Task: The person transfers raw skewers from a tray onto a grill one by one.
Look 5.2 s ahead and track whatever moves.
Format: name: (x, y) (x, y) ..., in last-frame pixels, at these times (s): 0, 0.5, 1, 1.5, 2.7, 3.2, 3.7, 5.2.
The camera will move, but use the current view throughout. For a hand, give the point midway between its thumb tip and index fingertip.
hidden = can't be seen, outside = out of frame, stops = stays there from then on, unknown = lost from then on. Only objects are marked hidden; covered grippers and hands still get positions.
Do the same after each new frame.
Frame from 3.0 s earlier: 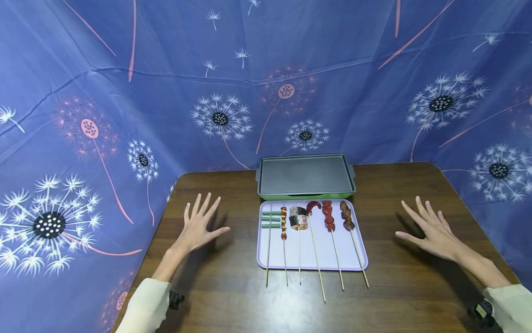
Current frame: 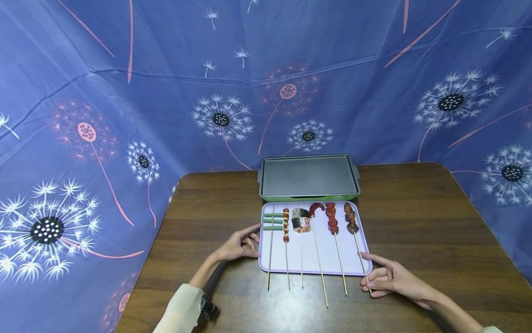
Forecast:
brown meat skewer: (353, 229) (354, 230) (358, 228) (369, 220) (376, 183) (364, 180) (351, 177) (345, 175)
right hand: (374, 273) (375, 273) (379, 273) (389, 263) (392, 223) (380, 220) (367, 213) (362, 213)

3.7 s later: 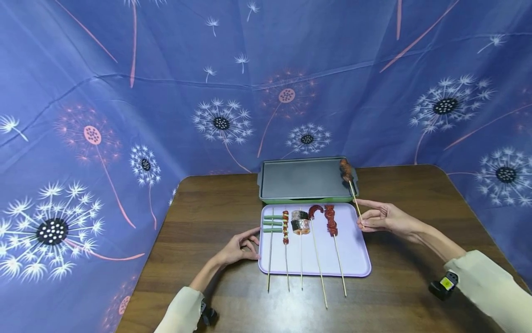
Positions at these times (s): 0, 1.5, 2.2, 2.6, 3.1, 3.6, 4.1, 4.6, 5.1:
right hand: (365, 214) (360, 213) (369, 238) (365, 260) (358, 277) (350, 278) (355, 278) (358, 277) (364, 279)

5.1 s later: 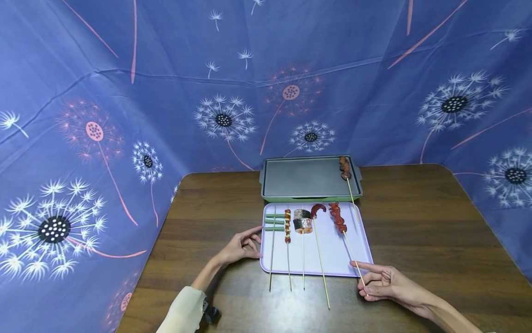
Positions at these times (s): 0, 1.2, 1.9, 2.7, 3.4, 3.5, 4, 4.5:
red meat skewer: (343, 229) (337, 207) (338, 191) (335, 179) stops
right hand: (367, 280) (358, 258) (356, 232) (347, 212) (344, 212) (344, 212) (345, 211) (349, 214)

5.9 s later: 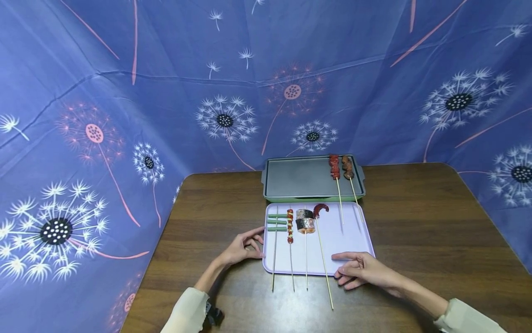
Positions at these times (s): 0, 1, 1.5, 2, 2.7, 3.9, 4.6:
octopus tentacle skewer: (318, 231) (319, 232) (320, 232) (318, 232) (310, 217) (318, 186) (320, 179)
right hand: (344, 267) (334, 287) (337, 287) (341, 291) (335, 281) (334, 234) (332, 219)

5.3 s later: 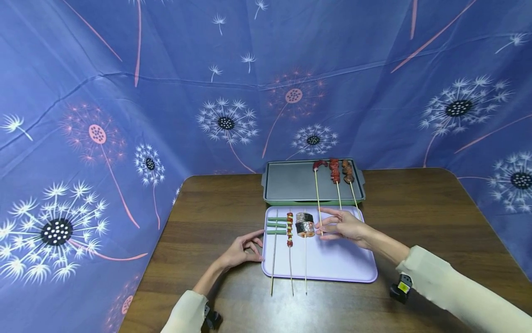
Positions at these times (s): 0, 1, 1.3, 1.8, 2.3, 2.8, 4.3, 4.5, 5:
green vegetable skewer: (276, 232) (276, 232) (276, 232) (276, 232) (276, 232) (276, 232) (245, 219) (244, 214) (252, 204)
left hand: (268, 247) (268, 248) (268, 247) (269, 255) (276, 273) (278, 275) (249, 264) (248, 257) (255, 244)
right hand: (326, 220) (341, 235) (363, 243) (376, 245) (376, 248) stops

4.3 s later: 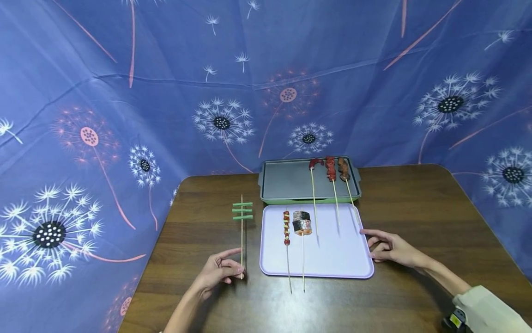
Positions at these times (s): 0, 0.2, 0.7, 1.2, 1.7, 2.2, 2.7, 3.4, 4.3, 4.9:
green vegetable skewer: (242, 218) (241, 214) (248, 203) (259, 188) (270, 181) stops
left hand: (247, 263) (245, 257) (253, 244) (263, 224) (272, 212) (276, 211) (277, 213) (274, 247) (295, 277) (295, 279)

